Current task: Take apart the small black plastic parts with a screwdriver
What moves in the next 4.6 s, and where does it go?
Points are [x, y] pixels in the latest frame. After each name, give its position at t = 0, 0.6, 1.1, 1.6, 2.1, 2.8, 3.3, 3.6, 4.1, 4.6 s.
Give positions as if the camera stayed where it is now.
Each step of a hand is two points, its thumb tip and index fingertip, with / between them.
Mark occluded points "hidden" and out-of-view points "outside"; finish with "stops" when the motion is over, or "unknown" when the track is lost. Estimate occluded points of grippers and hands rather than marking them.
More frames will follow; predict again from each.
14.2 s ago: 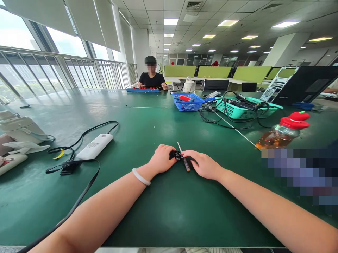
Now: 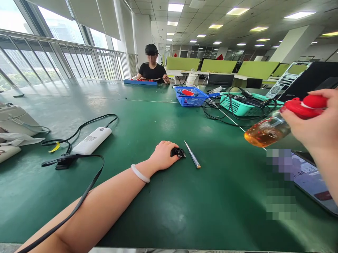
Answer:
clear drink bottle with red lid: [280, 125] [283, 135] [286, 134] stops
slim silver screwdriver: [193, 155] [193, 155] [193, 155] [190, 149] [200, 131] [201, 146] [203, 147] [201, 152] [201, 149] [199, 145]
small black plastic insert with metal contacts: [182, 155] [182, 154] [181, 154] [182, 154] [182, 154] [182, 155] [185, 167] stops
right hand: [280, 102]/[305, 97] [276, 114]/[296, 116] [258, 111]/[273, 104] [195, 159]/[193, 156] [205, 139]/[203, 139] [214, 133]/[204, 142] [211, 137]/[205, 145] [196, 150]/[196, 155] [198, 146]/[196, 152] [200, 140]/[197, 145]

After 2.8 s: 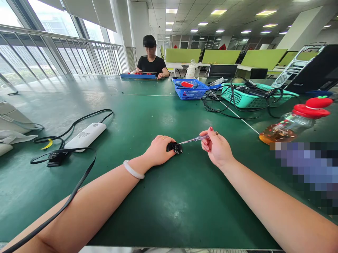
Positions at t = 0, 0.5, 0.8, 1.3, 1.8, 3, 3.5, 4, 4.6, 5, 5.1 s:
slim silver screwdriver: [198, 139] [200, 140] [197, 146] [198, 143] [196, 139] [189, 150] [196, 143] [199, 139] [202, 136] stops
small black plastic housing: [173, 147] [174, 146] [174, 146] [173, 145] [173, 145] [173, 145] [173, 145] [175, 144] [175, 145] [178, 154] [179, 156]
small black plastic insert with metal contacts: [178, 150] [182, 162] stops
left hand: [176, 150]/[176, 145] [174, 150]/[177, 142] [174, 150]/[177, 141] [174, 150]/[176, 141] [174, 150]/[176, 142] [175, 150]/[176, 141] [174, 150]/[176, 142] [172, 141]/[176, 133] [168, 139]/[168, 139] [185, 161]/[187, 145] [189, 169]/[189, 152]
right hand: [212, 125]/[201, 135] [208, 129]/[203, 139] [191, 144]/[192, 149] [194, 139]/[193, 146] [197, 133]/[194, 139] [185, 150]/[184, 153] [196, 139]/[193, 145] [202, 135]/[197, 140] [205, 130]/[201, 135] [209, 127]/[204, 136] [212, 125]/[206, 135]

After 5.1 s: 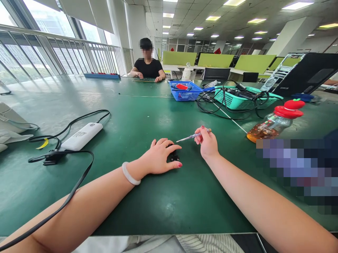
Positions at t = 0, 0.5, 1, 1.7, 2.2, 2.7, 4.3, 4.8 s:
small black plastic housing: [172, 154] [171, 160] [90, 179] [60, 174] [62, 173] stops
left hand: [181, 165]/[181, 149] [178, 168]/[176, 163] [99, 184]/[100, 176] [48, 170]/[52, 164] [52, 168]/[57, 164] [56, 164]/[59, 163] unknown

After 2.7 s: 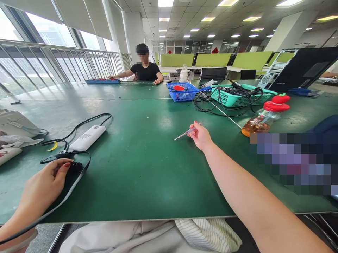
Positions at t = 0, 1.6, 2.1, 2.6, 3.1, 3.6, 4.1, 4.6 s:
small black plastic housing: [74, 169] [75, 170] [75, 170] [77, 167] [79, 164] [76, 167] [74, 169] [115, 175]

